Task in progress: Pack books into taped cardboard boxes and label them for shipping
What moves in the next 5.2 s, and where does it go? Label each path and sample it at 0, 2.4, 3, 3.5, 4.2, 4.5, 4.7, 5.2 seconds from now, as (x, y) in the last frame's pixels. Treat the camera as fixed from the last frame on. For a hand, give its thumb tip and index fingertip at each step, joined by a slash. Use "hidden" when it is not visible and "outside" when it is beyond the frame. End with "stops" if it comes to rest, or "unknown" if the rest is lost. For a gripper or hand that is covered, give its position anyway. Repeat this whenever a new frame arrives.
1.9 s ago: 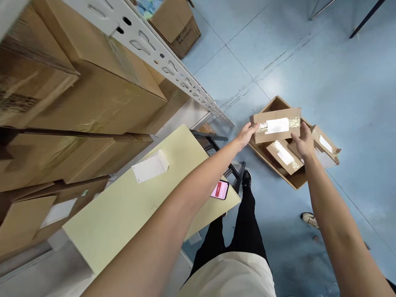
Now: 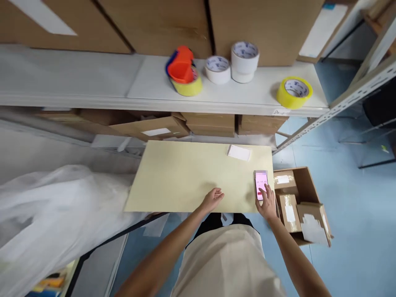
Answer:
small peach book with colorful cover: hidden outside outside outside outside (105, 244) (129, 228) (156, 198)
left hand: (225, 193)/(222, 190) outside outside outside outside (68, 279)/(99, 238) (105, 248)/(127, 223) (134, 214)/(143, 212)
right hand: (258, 197)/(258, 189) outside outside outside outside (106, 243)/(135, 206) (124, 216)/(147, 197) (164, 183)/(176, 179)

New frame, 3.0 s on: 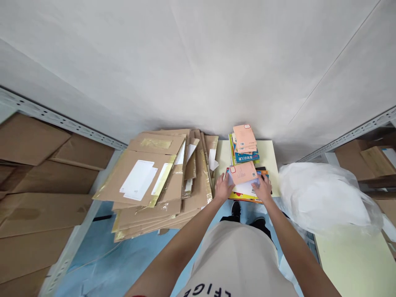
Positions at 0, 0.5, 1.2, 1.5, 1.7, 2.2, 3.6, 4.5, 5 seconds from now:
small peach book with colorful cover: (243, 172) (253, 183) outside outside outside outside outside outside outside
left hand: (233, 185)/(227, 174) (247, 190)/(237, 179) outside outside outside outside outside outside outside
right hand: (253, 184)/(257, 176) (264, 189)/(265, 188) outside outside outside outside outside outside outside

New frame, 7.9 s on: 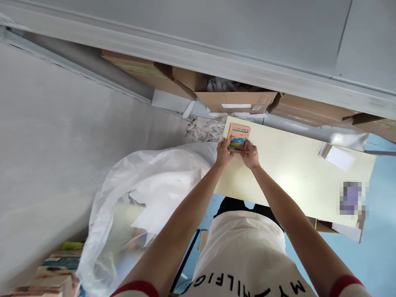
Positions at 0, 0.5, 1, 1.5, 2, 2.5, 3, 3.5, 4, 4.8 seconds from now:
orange and blue tape dispenser: outside outside outside (379, 183) (319, 185) stops
white foam wrapping sheet: hidden hidden hidden hidden hidden hidden hidden (166, 206) (141, 240) outside
left hand: (231, 152)/(228, 138) (289, 156)/(289, 147) outside (393, 232)/(367, 190) (320, 194)/(312, 187) (316, 200)/(302, 189) (262, 222)/(255, 218) (149, 216)/(148, 205) (106, 255)/(121, 242) outside
right hand: (242, 152)/(245, 141) (326, 169)/(320, 160) outside (395, 209)/(386, 197) (327, 196)/(324, 192) (330, 197)/(330, 191) (288, 209)/(287, 201) (189, 203)/(180, 204) (149, 227)/(140, 207) outside

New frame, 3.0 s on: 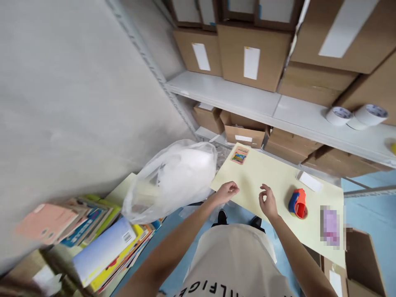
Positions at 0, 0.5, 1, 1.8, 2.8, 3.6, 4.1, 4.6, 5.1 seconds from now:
small peach book with colorful cover: (240, 154) (240, 154) (240, 154) (240, 154) (240, 154) (240, 154) (240, 154) (238, 154) (256, 170)
white foam wrapping sheet: hidden (182, 176) (171, 174) (191, 166) (259, 185) (253, 186) (256, 191) (252, 189) (252, 189)
left hand: (240, 190)/(237, 192) (169, 180)/(172, 174) (160, 168)/(165, 168) (201, 154)/(210, 163) (240, 162)/(237, 162) (243, 178)/(241, 171) (244, 198)/(243, 185) (232, 160)/(234, 159) (250, 175)/(251, 174)
right hand: (262, 194)/(261, 186) (196, 179)/(190, 178) (179, 168)/(182, 156) (210, 179)/(212, 157) (290, 194)/(282, 191) (269, 210)/(266, 197) (268, 198)/(266, 195) (242, 158)/(244, 158) (260, 178)/(261, 178)

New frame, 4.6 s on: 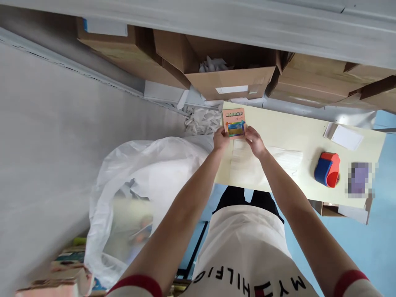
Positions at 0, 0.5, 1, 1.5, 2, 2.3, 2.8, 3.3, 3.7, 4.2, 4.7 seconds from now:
small peach book with colorful cover: (235, 122) (271, 147) (287, 169) (289, 170) (291, 172) (294, 174) (281, 167) (277, 167) (291, 173) (280, 167) (273, 164)
white foam wrapping sheet: (267, 166) (267, 166) (267, 166) (267, 166) (267, 166) (269, 167) (272, 167) (269, 164) (285, 166) (278, 164) (273, 162)
left hand: (227, 132)/(230, 130) (264, 156)/(264, 151) (277, 178)/(278, 165) (278, 179)/(279, 165) (278, 180)/(279, 166) (282, 182)/(284, 169) (276, 171)/(279, 173) (272, 173)/(274, 166) (283, 172)/(283, 169) (271, 161)/(272, 164) (264, 168)/(264, 161)
right hand: (245, 132)/(245, 125) (280, 159)/(278, 153) (293, 179)/(294, 175) (296, 176)/(296, 170) (299, 179)/(298, 175) (298, 176)/(298, 178) (278, 179)/(276, 169) (280, 175)/(281, 166) (295, 176)/(294, 173) (275, 174)/(276, 167) (276, 174)/(278, 166)

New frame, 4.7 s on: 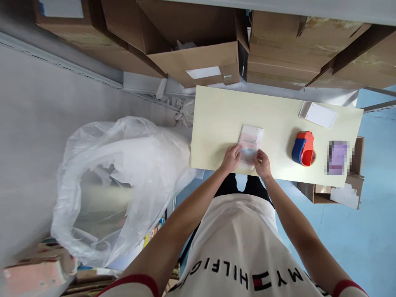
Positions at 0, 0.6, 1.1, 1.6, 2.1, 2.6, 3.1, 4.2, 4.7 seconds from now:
small peach book with colorful cover: (249, 147) (241, 140) (210, 113) (205, 109) (208, 109) (208, 109) (208, 109) hidden hidden
white foam wrapping sheet: (249, 145) (241, 139) (210, 112) (205, 107) (208, 108) (208, 108) (208, 108) hidden hidden
left hand: (240, 151)/(241, 145) (238, 159)/(236, 149) (211, 131)/(205, 122) (210, 132)/(199, 118) (222, 163)/(217, 152) (219, 219)/(214, 206) (189, 295)/(183, 279) outside outside
right hand: (253, 157)/(256, 150) (245, 157)/(246, 148) (215, 132)/(216, 123) (211, 132)/(214, 120) (236, 155)/(238, 145) (236, 198)/(236, 187) (176, 293)/(179, 269) outside outside

